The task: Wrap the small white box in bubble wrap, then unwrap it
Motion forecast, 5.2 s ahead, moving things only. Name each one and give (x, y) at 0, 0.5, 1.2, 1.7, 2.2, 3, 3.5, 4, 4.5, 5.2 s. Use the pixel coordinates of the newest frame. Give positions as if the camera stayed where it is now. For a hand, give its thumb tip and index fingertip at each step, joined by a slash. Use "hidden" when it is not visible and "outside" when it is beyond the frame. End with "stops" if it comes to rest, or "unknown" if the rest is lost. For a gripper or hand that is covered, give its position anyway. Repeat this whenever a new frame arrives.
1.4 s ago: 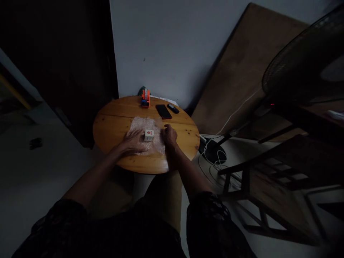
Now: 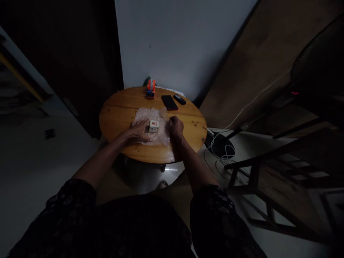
small white box with red logo: (154, 126) (154, 126) (181, 124) (184, 123) (184, 123) (171, 119) (161, 115) (157, 120) (153, 125) (154, 125)
left hand: (151, 140)/(149, 119) (152, 139)/(150, 120) (153, 140)/(149, 121) (153, 140)/(149, 123) (152, 133)/(150, 124) (160, 145)/(161, 133) (148, 128)/(152, 122) (144, 126)/(146, 124) stops
right hand: (171, 120)/(169, 118) (174, 119)/(173, 117) (183, 125)/(184, 120) (154, 129)/(153, 119) (159, 124)/(157, 119) (177, 122)/(181, 114) (159, 119)/(160, 112) unknown

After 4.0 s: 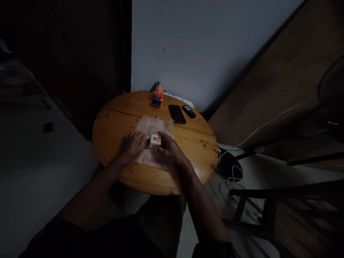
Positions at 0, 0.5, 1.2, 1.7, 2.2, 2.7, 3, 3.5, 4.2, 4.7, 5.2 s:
small white box with red logo: (159, 136) (154, 140) (155, 140) (155, 140) (157, 141) (159, 151) (158, 151) (157, 150) (156, 149) (154, 147) hidden
sheet of bubble wrap: (154, 143) (154, 143) (151, 139) (154, 135) (157, 134) (161, 144) (161, 144) (160, 144) (157, 141) (151, 141) (154, 139)
left hand: (143, 140)/(146, 136) (145, 140)/(146, 139) (145, 140)/(146, 136) (153, 144)/(150, 141) (157, 138)/(151, 138) (156, 147)/(151, 148) (155, 147)/(153, 143) (154, 146)/(157, 143) (155, 144)/(156, 142) (141, 140)/(136, 137) (146, 145)/(145, 145)

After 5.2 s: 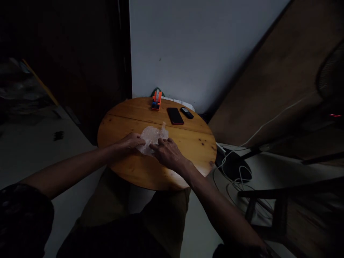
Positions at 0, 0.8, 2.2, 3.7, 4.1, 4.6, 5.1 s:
sheet of bubble wrap: (153, 139) (157, 139) (165, 145) (161, 140) (161, 141) (160, 142) (160, 139)
left hand: (146, 145)/(145, 145) (151, 145)/(150, 140) (159, 150)/(157, 151) (159, 148)/(160, 138) (156, 148)/(160, 138) (156, 149)/(158, 137) (155, 149)/(161, 140)
right hand: (155, 152)/(151, 148) (155, 151)/(151, 147) (169, 148)/(172, 139) (157, 155)/(162, 135) (159, 154)/(165, 135) (164, 152)/(165, 136) (160, 151)/(159, 138)

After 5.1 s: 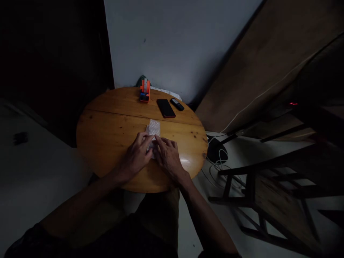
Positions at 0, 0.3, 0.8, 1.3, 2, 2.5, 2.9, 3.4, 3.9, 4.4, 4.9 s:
small white box with red logo: hidden hidden hidden hidden hidden (150, 157) (154, 150) (153, 147) (154, 146) (153, 144) (149, 142)
sheet of bubble wrap: (153, 136) (153, 135) (153, 140) (152, 139) (153, 148) (151, 156) (154, 146) (154, 143) (153, 142) (153, 140) (149, 140)
left hand: (149, 148)/(154, 138) (154, 147)/(156, 145) (153, 150)/(154, 152) (151, 150)/(155, 151) (148, 149)/(146, 135) (144, 160)/(152, 147) (150, 148)/(150, 145) (154, 143)/(154, 134) (154, 139)/(150, 129) (153, 138)/(151, 128) (151, 135)/(149, 129)
right hand: (155, 149)/(152, 135) (156, 151)/(154, 130) (161, 135)/(164, 130) (150, 134)/(156, 133) (157, 147)/(155, 146) (156, 161)/(152, 154) (156, 147)/(156, 147) (158, 138)/(156, 139) (156, 138)/(153, 137) (154, 127)/(156, 131) (154, 134)/(152, 135)

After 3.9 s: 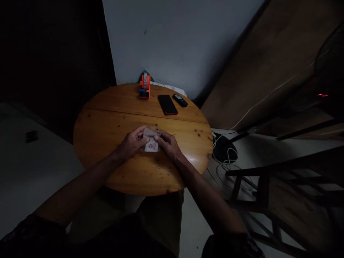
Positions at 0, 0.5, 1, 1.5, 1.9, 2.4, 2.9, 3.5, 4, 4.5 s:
small white box with red logo: (152, 145) (151, 143) (147, 141) (146, 139) (144, 139) (146, 139) (145, 138) (147, 138) stops
sheet of bubble wrap: (152, 141) (151, 139) (147, 139) (145, 140) (144, 140) (145, 140) (145, 139) (146, 139) (147, 138) (148, 137)
left hand: (151, 138)/(149, 127) (150, 137)/(150, 126) (148, 133)/(148, 127) (146, 131)/(147, 132) (146, 130)/(146, 133) (146, 132)/(146, 132) (146, 136)/(143, 121) (137, 130)/(136, 125) (140, 133)/(140, 132) (144, 137)/(143, 135)
right hand: (153, 137)/(152, 136) (151, 125)/(155, 129) (153, 133)/(150, 134) (150, 137)/(145, 136) (148, 143)/(143, 138) (149, 141)/(145, 139) (149, 141)/(148, 138) (161, 132)/(158, 128) (160, 128)/(158, 127) (147, 118)/(151, 124)

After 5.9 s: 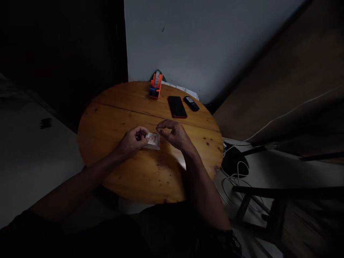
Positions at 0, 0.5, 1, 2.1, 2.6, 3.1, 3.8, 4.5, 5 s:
left hand: (149, 139)/(147, 135) (150, 139)/(148, 135) (150, 140)/(148, 135) (149, 137)/(149, 132) (149, 137)/(148, 132) (150, 136)/(148, 133) (151, 140)/(149, 134) (149, 139)/(149, 134) (144, 131)/(142, 126)
right hand: (157, 130)/(155, 130) (151, 138)/(149, 128) (153, 140)/(149, 128) (155, 122)/(157, 129) (152, 132)/(155, 132) (155, 142)/(154, 145) (151, 139)/(150, 129) (151, 136)/(150, 126) (165, 124)/(165, 120)

